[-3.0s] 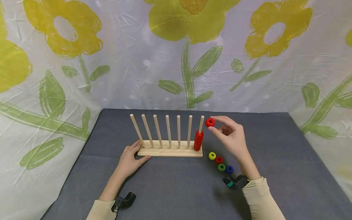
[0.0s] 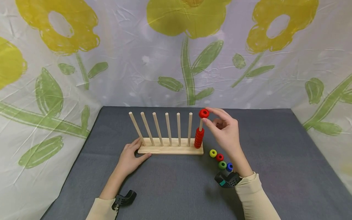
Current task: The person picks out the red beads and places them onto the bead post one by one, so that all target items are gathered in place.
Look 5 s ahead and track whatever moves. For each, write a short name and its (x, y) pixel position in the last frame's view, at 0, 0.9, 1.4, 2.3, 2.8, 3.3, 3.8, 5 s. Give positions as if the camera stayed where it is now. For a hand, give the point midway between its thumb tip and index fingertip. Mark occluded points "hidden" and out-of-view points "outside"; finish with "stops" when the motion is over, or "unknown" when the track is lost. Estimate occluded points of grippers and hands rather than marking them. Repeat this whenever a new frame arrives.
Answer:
red wooden bead: (204, 114) (203, 116) (203, 116) (201, 127) stops
right hand: (199, 115) (198, 117) (198, 117) (198, 117) (214, 115) (229, 132) (224, 146) (219, 156)

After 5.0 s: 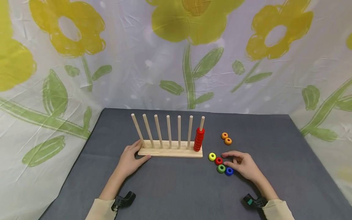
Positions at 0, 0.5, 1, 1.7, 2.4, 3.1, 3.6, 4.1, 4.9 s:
red wooden bead: (219, 161) (219, 161) (220, 159) (222, 156) (223, 155) (225, 153) (227, 150) (229, 147) (222, 134)
right hand: (218, 158) (215, 160) (215, 159) (216, 156) (218, 155) (220, 153) (222, 150) (223, 147) (216, 134)

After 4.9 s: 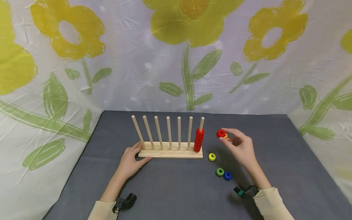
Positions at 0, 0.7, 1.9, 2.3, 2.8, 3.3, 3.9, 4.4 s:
red wooden bead: (221, 134) (214, 126) (206, 116) (205, 117) (203, 118) stops
right hand: (216, 134) (210, 127) (202, 118) (200, 118) (198, 119) stops

